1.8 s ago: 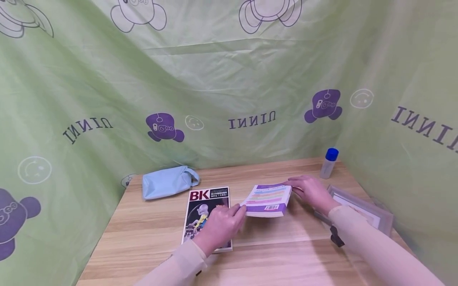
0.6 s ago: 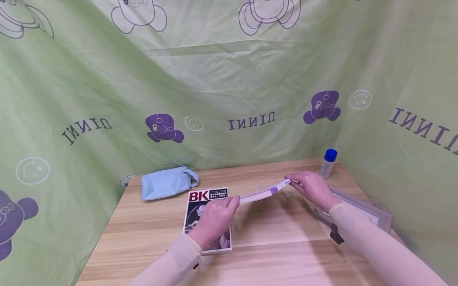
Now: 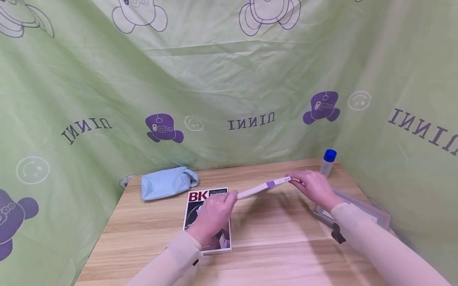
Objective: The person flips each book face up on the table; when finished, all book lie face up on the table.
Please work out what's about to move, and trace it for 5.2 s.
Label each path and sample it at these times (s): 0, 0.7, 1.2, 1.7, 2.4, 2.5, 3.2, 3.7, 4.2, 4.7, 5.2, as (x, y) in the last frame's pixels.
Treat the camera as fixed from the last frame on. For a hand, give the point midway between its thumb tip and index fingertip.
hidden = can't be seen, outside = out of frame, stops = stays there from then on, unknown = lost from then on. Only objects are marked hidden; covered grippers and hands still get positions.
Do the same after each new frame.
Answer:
purple paperback book: (262, 188) (262, 186) (264, 185) (266, 184) (266, 182) (267, 182) (268, 181) (268, 181) (270, 183) (271, 185) (271, 187)
left hand: (234, 198) (233, 197) (235, 194) (236, 192) (236, 189) (236, 188) (239, 185) (239, 182) stops
right hand: (290, 180) (290, 179) (293, 178) (296, 178) (297, 178) (297, 179) (300, 179) (301, 178) (303, 179) stops

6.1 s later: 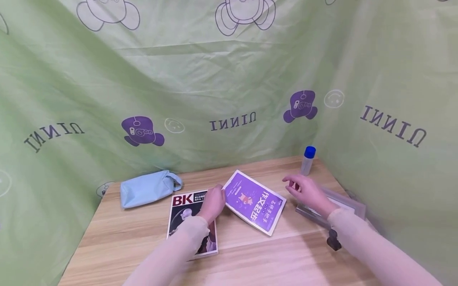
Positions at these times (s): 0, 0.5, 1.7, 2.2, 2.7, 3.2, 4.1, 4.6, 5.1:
left hand: (224, 192) (224, 192) (225, 199) (226, 197) (235, 188) (244, 185) (238, 187) (237, 188) (235, 192)
right hand: (286, 186) (282, 195) (275, 206) (275, 207) (266, 218) (262, 227) (269, 220) (275, 212) (273, 214)

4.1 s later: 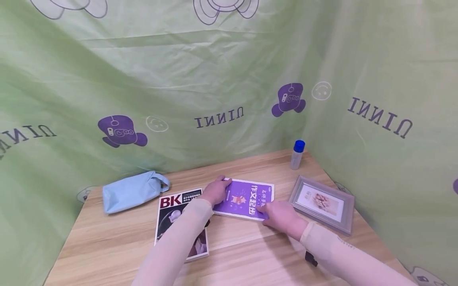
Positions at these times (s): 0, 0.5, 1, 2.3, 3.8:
left hand: (228, 185) (226, 186) (225, 191) (224, 217) (236, 234)
right hand: (260, 217) (266, 209) (265, 212) (260, 199) (256, 190)

